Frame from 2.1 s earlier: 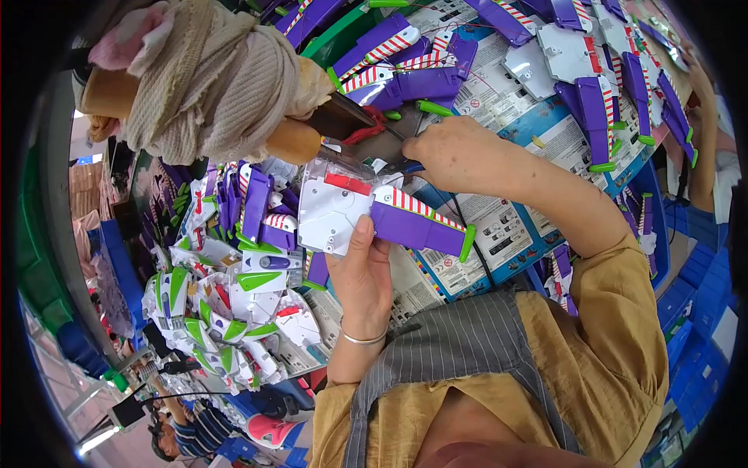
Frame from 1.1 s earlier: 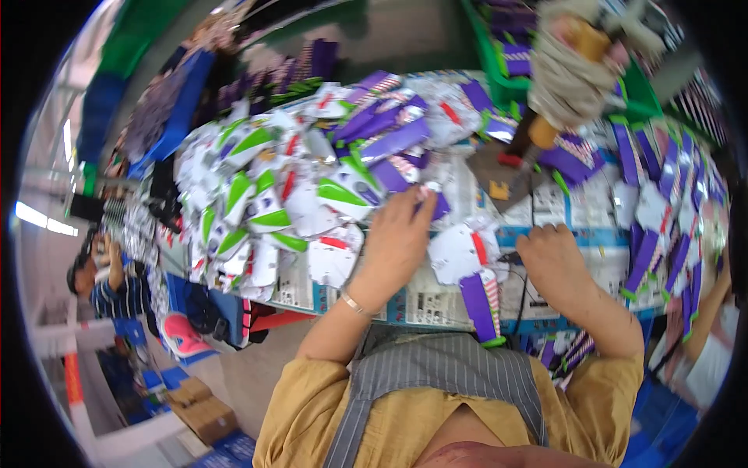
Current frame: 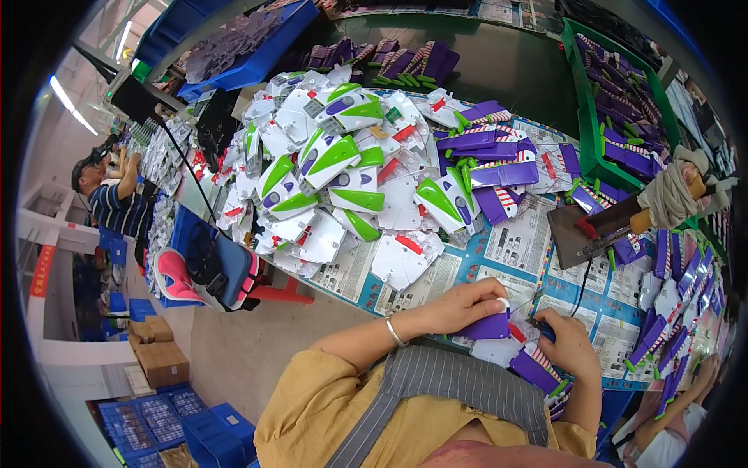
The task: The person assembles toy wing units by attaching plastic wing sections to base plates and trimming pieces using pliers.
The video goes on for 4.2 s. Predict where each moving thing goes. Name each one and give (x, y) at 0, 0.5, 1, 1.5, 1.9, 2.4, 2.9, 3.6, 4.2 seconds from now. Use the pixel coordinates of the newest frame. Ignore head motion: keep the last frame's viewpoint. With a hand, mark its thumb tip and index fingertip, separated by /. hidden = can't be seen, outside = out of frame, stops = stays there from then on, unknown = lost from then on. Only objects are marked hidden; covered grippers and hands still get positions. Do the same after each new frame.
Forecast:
blue-handled pliers: (542, 328) (527, 326) (518, 327) (523, 324) (553, 327) (549, 305) (540, 306) (549, 298) (566, 262)
white base plate with purple wing: (503, 343) (497, 339) (491, 347) (491, 346) (515, 330) (502, 332) (502, 333) (510, 320) (527, 270)
purple striped wing: (484, 324) (487, 319) (487, 325) (488, 323) (510, 287) (500, 280) (501, 278) (516, 264) (546, 218)
left hand: (502, 308)/(500, 303) (489, 323)/(475, 306) (481, 330)/(471, 310) (487, 326)/(475, 308) (460, 318)/(461, 306) (505, 307)/(511, 294) (505, 308)/(510, 296) (519, 291)/(522, 283) (536, 228)/(549, 237)
right hand: (542, 340)/(541, 318) (532, 342)/(524, 305) (538, 337)/(520, 304) (532, 336)/(531, 318) (551, 337)/(553, 316) (566, 316)/(567, 308) (562, 315)/(563, 307) (564, 309)/(566, 304) (575, 278)/(572, 270)

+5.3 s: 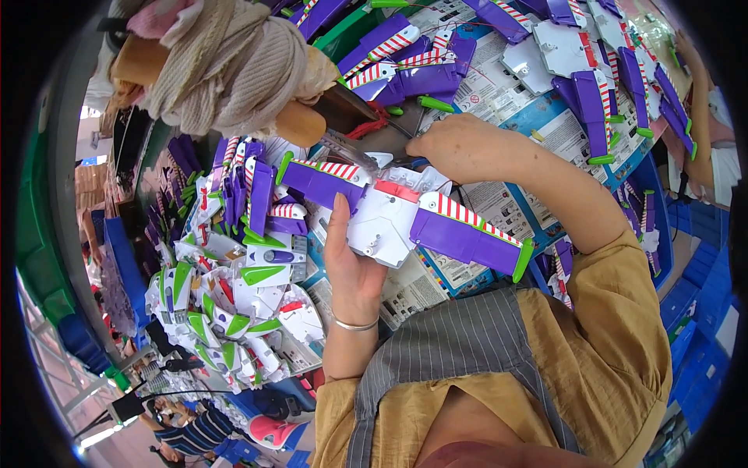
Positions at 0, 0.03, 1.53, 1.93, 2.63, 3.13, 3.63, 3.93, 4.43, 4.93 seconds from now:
blue-handled pliers: (409, 163) (408, 163) (586, 169) (574, 90) (410, 60) (441, 53) (634, 195) (538, 345) (548, 277) (506, 252)
white base plate with purple wing: (386, 220) (385, 220) (519, 205) (513, 85) (520, 95) stops
purple striped wing: (323, 183) (322, 183) (479, 117) (490, 18) (484, 37) stops
white base plate with red bar: (299, 316) (299, 316) (377, 284) (388, 266) (388, 255) (403, 247) (381, 269) stops
purple striped wing: hidden hidden hidden hidden hidden hidden (536, 142) (472, 335) (465, 289) (462, 228)
left hand: (333, 200)/(356, 178) (333, 200)/(356, 177) (405, 313)/(397, 300) (416, 300)/(410, 281) (418, 292)/(410, 271) (430, 287)/(418, 268) (417, 293)/(404, 270) (458, 279)/(520, 319) (457, 325)/(453, 282) (366, 286)/(313, 263)
right hand: (436, 163)/(423, 154) (436, 163)/(423, 154) (562, 166)/(554, 157) (564, 89)/(568, 73) (410, 71)/(403, 48) (431, 49)/(432, 34) (602, 135)/(608, 131) (494, 305)/(498, 302) (519, 300)/(512, 249) (493, 236)/(475, 230)

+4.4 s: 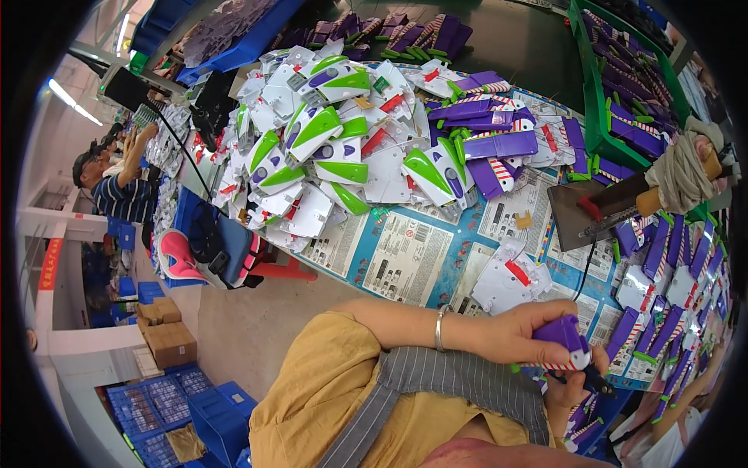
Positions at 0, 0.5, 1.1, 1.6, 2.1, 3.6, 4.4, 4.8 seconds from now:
blue-handled pliers: (596, 380) (575, 350) (536, 337) (534, 322) (553, 292) (568, 246) stops
white base plate with red bar: (511, 282) (511, 282) (504, 292) (498, 293) (491, 269) (529, 216) stops
purple striped wing: (561, 345) (560, 318) (515, 317) (509, 329) (519, 317) (538, 282) stops
left hand: (561, 360)/(575, 334) (487, 275)/(481, 219) (509, 294)/(511, 240) (512, 294)/(515, 245) (509, 301)/(508, 271) (544, 246)/(542, 223) (549, 239)/(544, 215) (549, 239)/(544, 216)
right hand: (573, 380)/(588, 350) (572, 335)/(580, 321) (543, 330)/(541, 317) (534, 330)/(536, 295) (558, 309)/(567, 292) (575, 260)/(581, 254) (570, 257)/(576, 249) (571, 259)/(575, 250)

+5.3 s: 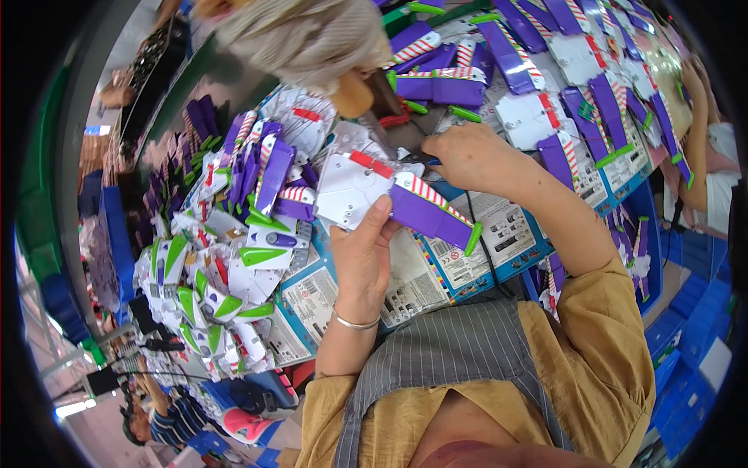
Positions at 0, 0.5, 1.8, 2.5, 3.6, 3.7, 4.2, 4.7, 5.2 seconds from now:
blue-handled pliers: (418, 158) (457, 223) (462, 249) (457, 250) (450, 251) (454, 248) (434, 231) (433, 216) (419, 162)
white base plate with red bar: (355, 187) (419, 255) (448, 277) (434, 294) (432, 292) (433, 286) (427, 282) (417, 269) (389, 216)
purple striped wing: (434, 213) (473, 271) (496, 277) (497, 284) (494, 284) (496, 282) (479, 289) (476, 284) (469, 239)
purple striped wing: hidden hidden (419, 296) (403, 303) (380, 294) (379, 286) (357, 268) (350, 243) (335, 170)
left hand: (382, 199)/(365, 180) (312, 241)/(306, 207) (403, 299)/(405, 283) (405, 295)/(395, 287) (381, 290)/(367, 286) (374, 291)/(360, 288) (396, 270)/(398, 244) (382, 245)/(388, 229) (344, 186)/(371, 169)
right hand: (434, 171)/(436, 156) (481, 210)/(480, 209) (482, 244)/(424, 232) (472, 256)/(446, 247) (467, 257)/(442, 244) (469, 256)/(444, 242) (464, 220)/(454, 211) (462, 207)/(454, 202) (460, 173)/(438, 158)

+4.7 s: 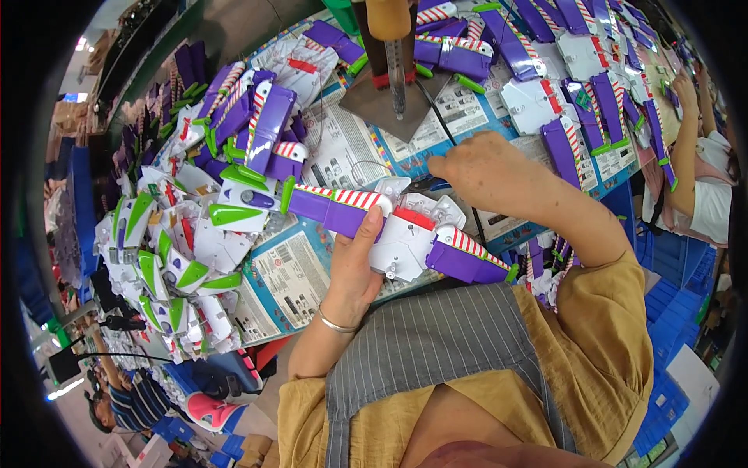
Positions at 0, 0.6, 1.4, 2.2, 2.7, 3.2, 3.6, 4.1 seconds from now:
blue-handled pliers: (427, 184) (416, 129) (419, 130) (421, 130) (463, 151) (507, 177) (540, 200) (622, 105)
white base plate with red bar: (406, 240) (382, 179) (383, 176) (385, 176) (429, 248) (433, 249) (480, 223) (565, 93)
purple striped wing: (470, 257) (467, 208) (468, 208) (471, 208) (492, 268) (494, 265) (537, 249) (586, 145)
purple striped wing: (335, 207) (328, 126) (326, 121) (327, 119) (367, 201) (368, 226) (408, 192) (547, 26)
left hand: (374, 209)/(379, 194) (338, 142)/(366, 129) (339, 139)/(365, 127) (342, 137)/(367, 125) (392, 230)/(408, 212) (282, 219)/(241, 165) (288, 250)/(260, 180) (290, 269)/(287, 223)
right hand: (458, 177)/(450, 172) (457, 144)/(434, 127) (456, 141)/(434, 130) (456, 143)/(435, 130) (478, 192)/(475, 183) (482, 201)/(477, 185) (527, 207)/(517, 186) (614, 97)/(625, 89)

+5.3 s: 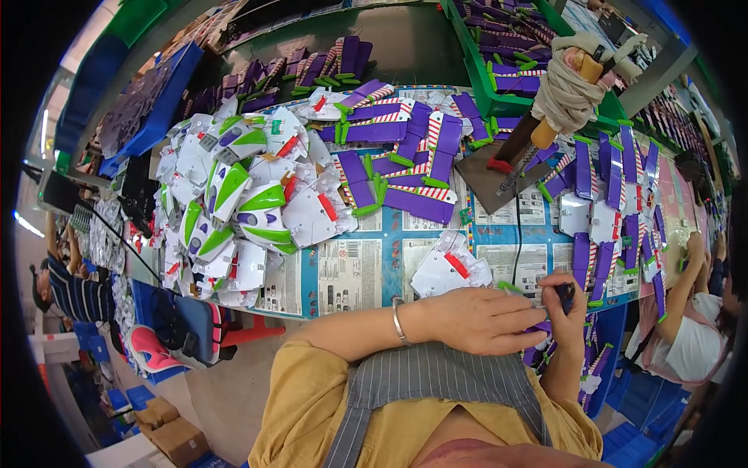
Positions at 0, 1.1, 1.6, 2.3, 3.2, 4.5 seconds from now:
blue-handled pliers: (565, 296) (504, 301) (497, 306) (494, 297) (484, 253) (495, 206)
white base plate with red bar: (451, 271) (452, 287) (447, 274) (447, 278) (435, 251) (471, 191)
purple striped wing: (532, 304) (491, 268) (478, 295) (475, 301) (475, 288) (494, 245)
left hand: (511, 335)/(539, 330) (436, 277)/(433, 241) (435, 272)/(429, 241) (437, 274)/(431, 241) (450, 281)/(437, 251) (470, 214)/(462, 193)
right hand: (540, 299)/(534, 293) (502, 293)/(501, 280) (496, 299)/(491, 287) (489, 305)/(475, 272) (506, 259)/(504, 248) (511, 219)/(510, 211)

